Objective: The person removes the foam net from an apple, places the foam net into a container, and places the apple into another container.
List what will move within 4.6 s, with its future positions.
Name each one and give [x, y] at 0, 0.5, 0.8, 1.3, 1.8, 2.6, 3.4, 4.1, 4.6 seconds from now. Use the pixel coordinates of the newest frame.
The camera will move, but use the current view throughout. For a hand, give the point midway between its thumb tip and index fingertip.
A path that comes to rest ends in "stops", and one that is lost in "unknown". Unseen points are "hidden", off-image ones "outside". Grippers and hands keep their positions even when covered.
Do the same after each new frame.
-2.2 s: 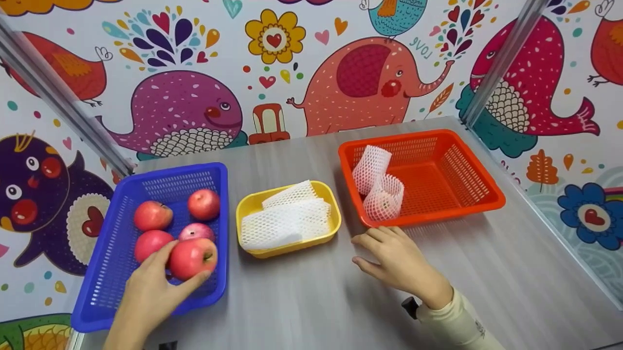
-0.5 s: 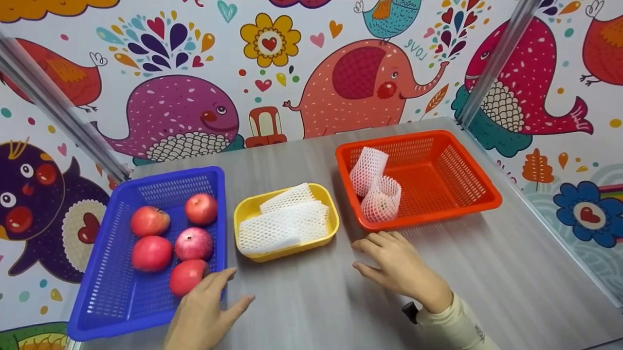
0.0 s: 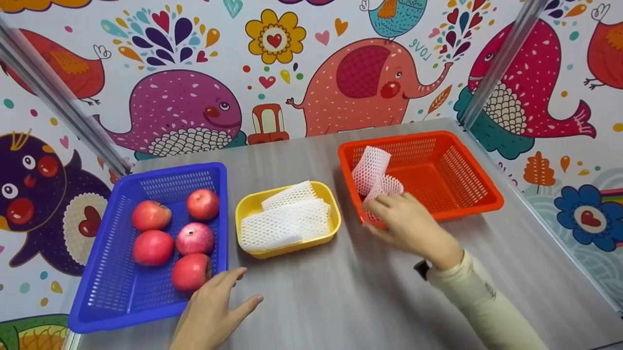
red apple: [368, 178] [368, 178] [365, 176] [365, 176] [368, 160] [327, 258] [318, 282] stops
white foam net: [370, 168] [370, 168] [362, 172] [362, 174] [365, 159] [329, 256] [321, 282] [325, 278] [323, 278]
left hand: [254, 290] [255, 292] [253, 293] [253, 293] [259, 289] [264, 292] [270, 295] [275, 294] [294, 291]
right hand: [362, 223] [358, 174] [360, 184] [363, 182] [365, 167] [326, 262] [320, 286] [324, 279] [322, 277]

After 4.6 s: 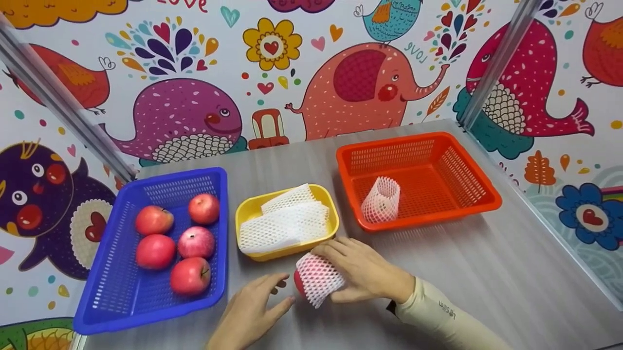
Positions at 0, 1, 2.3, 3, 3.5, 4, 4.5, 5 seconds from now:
red apple: [314, 278] [292, 284] [275, 292] [275, 289] [277, 287] [217, 262] [143, 274] [146, 280]
white foam net: [318, 278] [305, 280] [267, 215] [264, 204] stops
left hand: [292, 292] [291, 294] [273, 304] [274, 302] [276, 299] [212, 274] [143, 288] [146, 286]
right hand: [320, 278] [320, 277] [281, 224] [308, 227] [344, 249] [349, 254] [354, 259] [355, 261]

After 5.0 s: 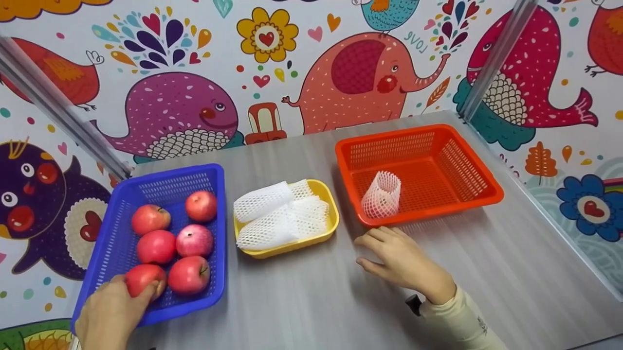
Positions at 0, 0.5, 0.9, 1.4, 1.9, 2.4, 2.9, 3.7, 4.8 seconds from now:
red apple: [380, 203] [380, 203] [380, 203] [380, 203] [377, 201] [379, 200] [376, 191] [331, 267] [324, 283]
white foam net: [382, 195] [382, 195] [382, 195] [382, 195] [374, 202] [376, 199] [374, 190] [331, 267] [325, 283]
left hand: [144, 286] [209, 274] [250, 286] [254, 290] [255, 293] [255, 292] [257, 290] [263, 293] [281, 292]
right hand: [356, 258] [355, 259] [355, 261] [360, 238] [360, 202] [379, 200] [372, 196] [330, 271] [324, 287]

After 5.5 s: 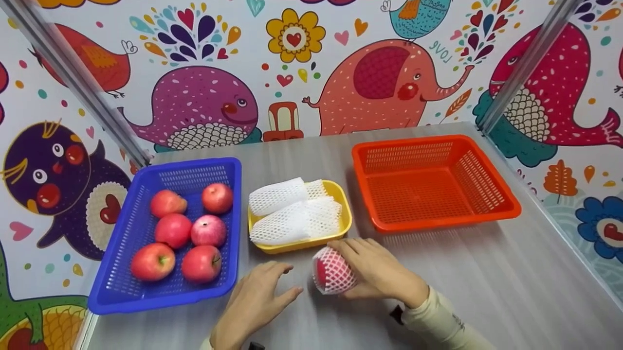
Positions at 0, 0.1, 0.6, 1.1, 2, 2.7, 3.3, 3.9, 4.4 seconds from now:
red apple: [334, 271] [335, 268] [334, 269] [325, 274] [319, 283] [314, 281] [309, 280] [303, 281] [297, 283]
white foam net: [335, 271] [336, 268] [335, 269] [328, 276] [324, 284] [325, 281] [329, 277] [340, 266] [334, 241]
left hand: [298, 284] [299, 283] [310, 284] [318, 279] [317, 291] [311, 287] [312, 285] [306, 285] [300, 289]
right hand: [334, 275] [334, 272] [333, 272] [326, 276] [330, 283] [348, 273] [353, 269] [362, 257] [360, 234]

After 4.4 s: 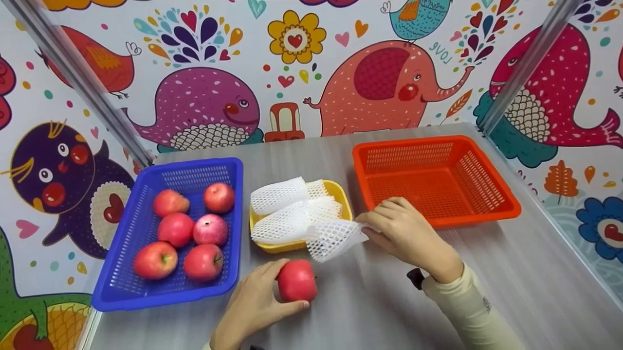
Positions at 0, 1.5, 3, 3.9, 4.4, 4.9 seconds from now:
white foam net: [334, 239] [307, 209] [316, 209] stops
right hand: [360, 233] [323, 213] [342, 214] [358, 241] [362, 256] [364, 257]

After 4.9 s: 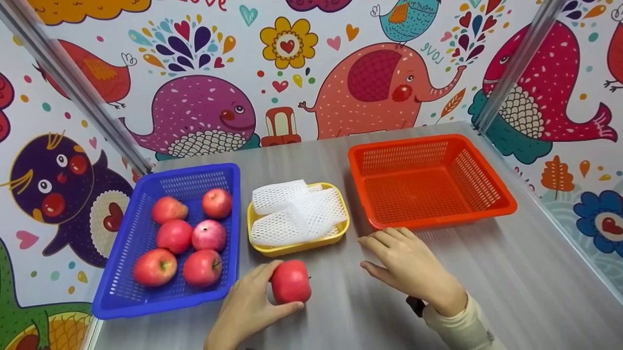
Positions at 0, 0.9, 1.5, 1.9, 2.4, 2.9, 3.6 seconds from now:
red apple: [291, 282] [189, 200] [181, 185] [191, 189] [193, 193] stops
left hand: [293, 286] [192, 205] [181, 193] [188, 195] [189, 198] [194, 197] [207, 215]
right hand: [360, 258] [361, 265] [358, 270] [362, 271] [360, 275] [357, 277] unknown

